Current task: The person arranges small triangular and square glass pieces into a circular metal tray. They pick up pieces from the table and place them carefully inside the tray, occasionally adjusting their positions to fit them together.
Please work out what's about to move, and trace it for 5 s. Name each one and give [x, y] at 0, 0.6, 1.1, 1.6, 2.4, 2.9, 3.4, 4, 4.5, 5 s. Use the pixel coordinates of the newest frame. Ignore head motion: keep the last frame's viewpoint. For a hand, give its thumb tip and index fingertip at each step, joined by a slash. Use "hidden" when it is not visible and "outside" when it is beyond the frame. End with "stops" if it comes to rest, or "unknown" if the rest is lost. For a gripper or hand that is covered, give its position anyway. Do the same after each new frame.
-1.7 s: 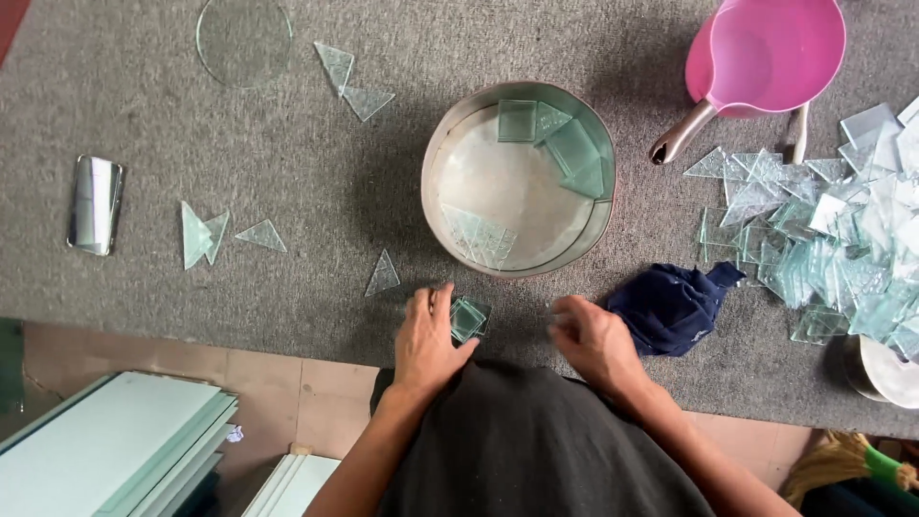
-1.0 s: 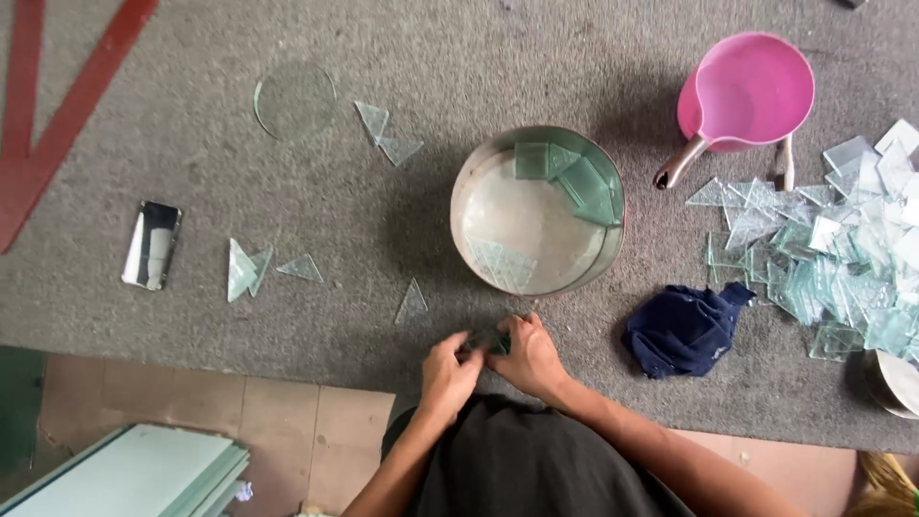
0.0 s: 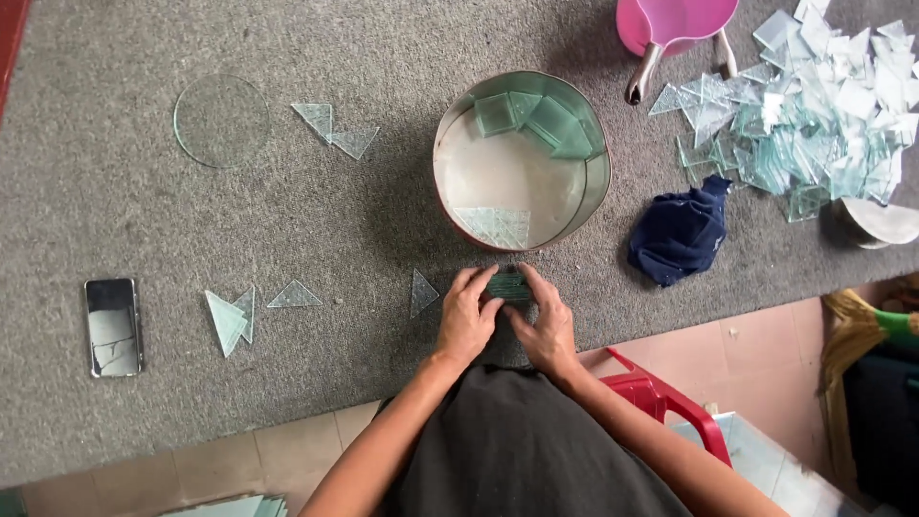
stack of square glass pieces: [508, 286] [512, 291] [513, 300] [509, 291] [512, 301] [480, 303] [412, 284] [371, 273] stops
square glass piece: hidden hidden hidden hidden hidden hidden [524, 236] [511, 141] [494, 139] [490, 123]
left hand: [500, 301]/[495, 266] [500, 301]/[506, 274] [499, 310]/[509, 279] [501, 304]/[497, 269] [519, 337]/[499, 274] [495, 324]/[474, 277] [437, 287]/[402, 259] [387, 266]/[344, 239] [496, 155]/[475, 136] [482, 138]/[477, 121]
right hand: [510, 309]/[524, 266] [511, 316]/[528, 269] [518, 314]/[524, 286] [517, 305]/[520, 276] [513, 317]/[522, 303] [502, 291]/[490, 298] [541, 234]/[519, 232] [530, 140]/[521, 135] [498, 129]/[501, 130] [496, 142]/[504, 136]

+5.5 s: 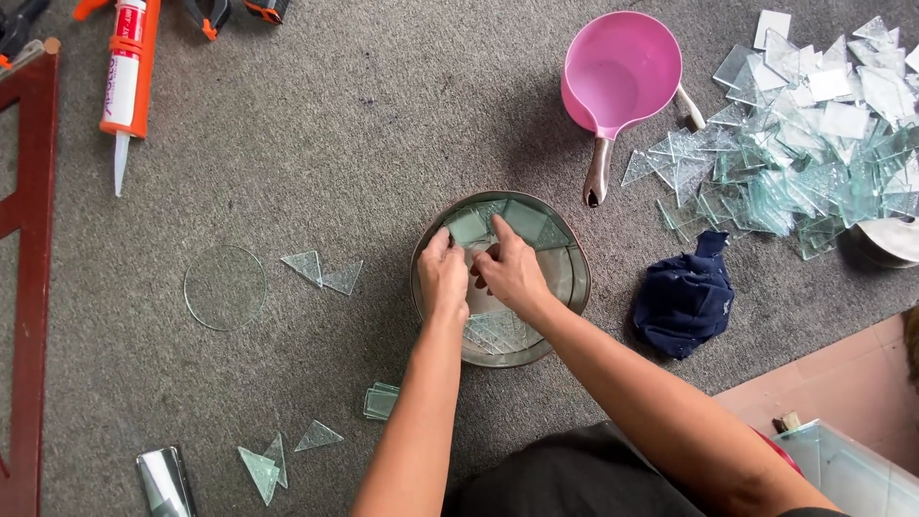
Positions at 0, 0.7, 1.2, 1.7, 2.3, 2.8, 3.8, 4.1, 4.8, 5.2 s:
triangular glass piece: [432, 411] [432, 411] [432, 411] [432, 411] [432, 411] [430, 411] [429, 437] [469, 387] [436, 269] [438, 257]
left hand: [457, 246]/[446, 229] [464, 250]/[448, 229] [466, 246]/[442, 221] [358, 451]/[340, 437] [398, 410]/[363, 376] [390, 424]/[346, 392] [439, 447]/[431, 421] [466, 385]/[467, 374] [430, 470]/[422, 456] [413, 464]/[406, 450]
right hand: [482, 252]/[499, 219] [465, 257]/[481, 220] [480, 265]/[490, 222] [579, 367]/[572, 351] [473, 441]/[459, 424] [441, 420]/[435, 401] [439, 440]/[445, 441] [478, 391]/[477, 393] [447, 270]/[443, 269] [445, 256]/[446, 257]

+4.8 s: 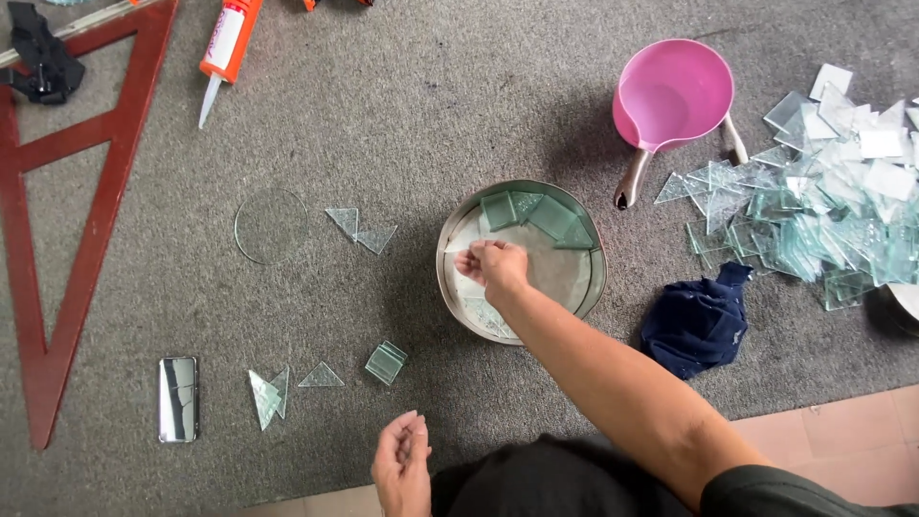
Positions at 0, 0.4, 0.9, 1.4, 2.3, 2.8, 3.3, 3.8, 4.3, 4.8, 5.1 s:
small stack of glass triangles: [264, 398] [264, 398] [264, 398] [264, 398] [264, 398] [280, 380] [279, 388] [276, 391] [280, 391] stops
textured glass triangle: hidden hidden hidden hidden hidden hidden [501, 300] [477, 243] [476, 229] stops
left hand: [422, 427]/[418, 414] [408, 418]/[403, 405] [404, 419]/[400, 404] [401, 421]/[396, 408] [281, 412]/[246, 411] [302, 381]/[271, 392] [294, 381]/[272, 385] [287, 393]/[270, 381] stops
right hand: [476, 248]/[473, 247] [478, 236]/[478, 237] [483, 235]/[482, 241] [474, 256]/[473, 250] [500, 296]/[496, 282] [545, 331]/[542, 323] [495, 304]/[501, 301] [480, 243]/[479, 246] [484, 229]/[480, 243] [467, 250]/[465, 246] [505, 271]/[506, 261]

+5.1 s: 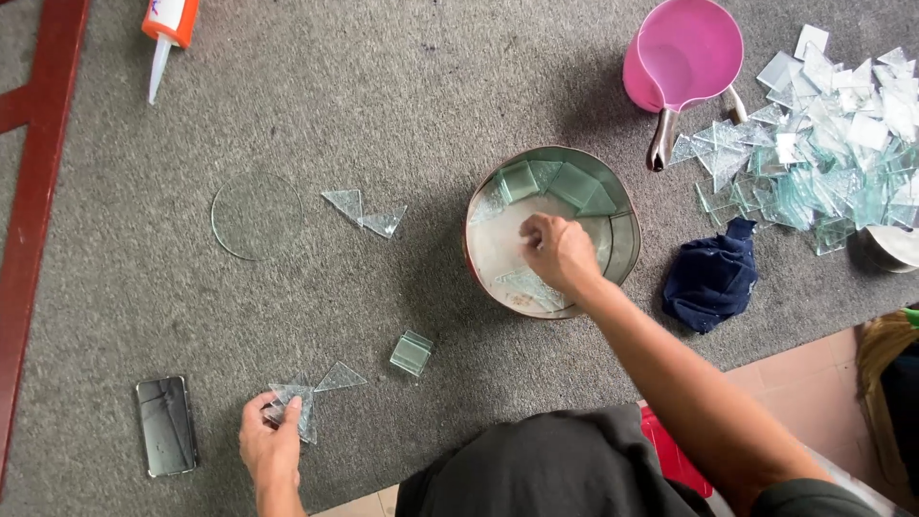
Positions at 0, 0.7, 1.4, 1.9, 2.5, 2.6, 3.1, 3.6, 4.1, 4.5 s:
textured glass triangle: hidden [514, 261] [490, 208] [490, 208] hidden hidden hidden hidden hidden hidden
textured glass triangle: hidden hidden hidden [529, 279] [488, 218] [487, 214] [489, 207] [491, 206] [491, 206] hidden
textured glass triangle: hidden hidden hidden hidden hidden hidden hidden [542, 277] [542, 269] [493, 224]
right hand: [524, 248]/[522, 237] [523, 249]/[521, 256] [502, 210]/[497, 215] [529, 299]/[538, 263] [499, 216]/[502, 222] [496, 216]/[500, 221] [500, 213]/[497, 219] [527, 240]/[533, 238] [538, 282]/[546, 275] [500, 229]/[502, 231]

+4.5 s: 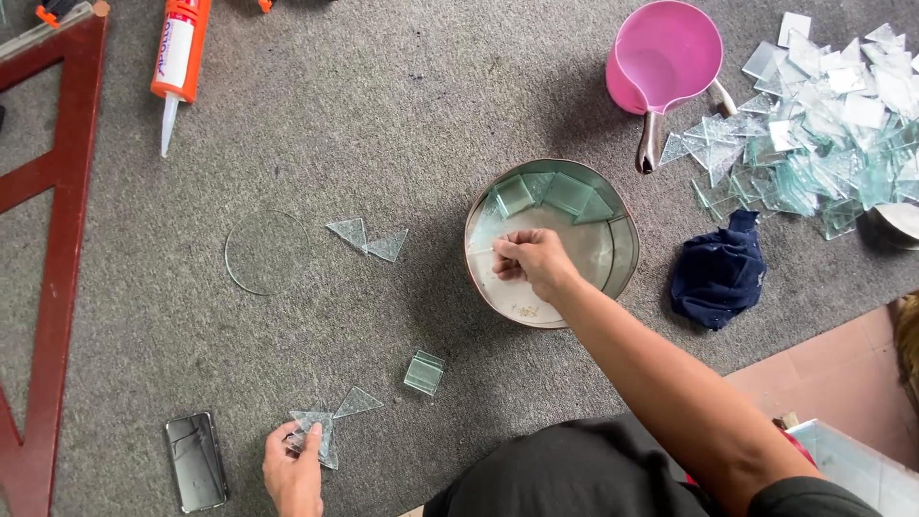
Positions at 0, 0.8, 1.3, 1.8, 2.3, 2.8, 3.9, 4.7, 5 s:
small stack of glass triangles: [310, 427] [311, 435] [307, 432] [313, 434] [324, 441] [322, 438] [470, 372] [498, 307] [492, 235]
textured glass triangle: [490, 238] [491, 221] [488, 222] [488, 220] [487, 216] [485, 219] [485, 219] [485, 219] hidden
left hand: [317, 428]/[295, 424] [319, 430]/[282, 428] [328, 431]/[267, 432] [324, 427]/[262, 440] [320, 433]/[286, 454] [318, 438]/[303, 436] [445, 354]/[452, 327] [507, 350]/[468, 287] [483, 372]/[450, 322]
right hand: [498, 242]/[500, 245] [498, 228]/[502, 239] [486, 231]/[486, 238] [484, 229]/[484, 235] [489, 228]/[487, 234] [506, 250]/[503, 247] [485, 385]/[473, 383] [507, 309]/[510, 324] [507, 242]/[505, 248]

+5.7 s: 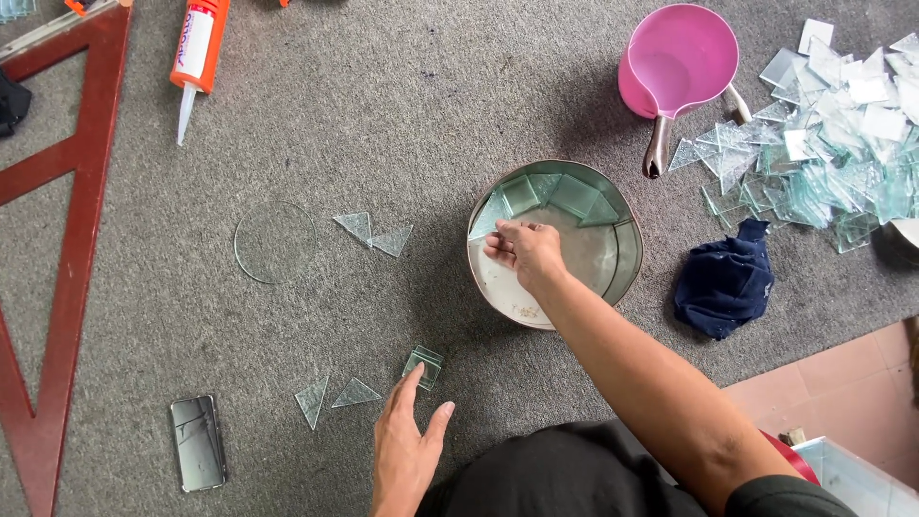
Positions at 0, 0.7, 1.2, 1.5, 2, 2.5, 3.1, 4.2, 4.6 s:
triangular glass piece: [312, 399] [312, 399] [312, 399] [312, 399] [312, 399] [312, 399] [312, 399] [448, 367] [503, 320]
left hand: [449, 403]/[419, 364] [456, 414]/[427, 371] [460, 418]/[431, 371] [461, 417]/[432, 370] [457, 421]/[430, 375] [458, 421]/[429, 375] [431, 411]/[404, 376] [442, 379]/[445, 375] [497, 348]/[493, 317]
right hand: [501, 223]/[499, 226] [498, 241]/[494, 238] [506, 250]/[512, 231] [501, 253]/[512, 234] [487, 219]/[496, 238] [500, 230]/[490, 243] [498, 223]/[502, 239] [459, 370]/[454, 353] [516, 322]/[513, 293]

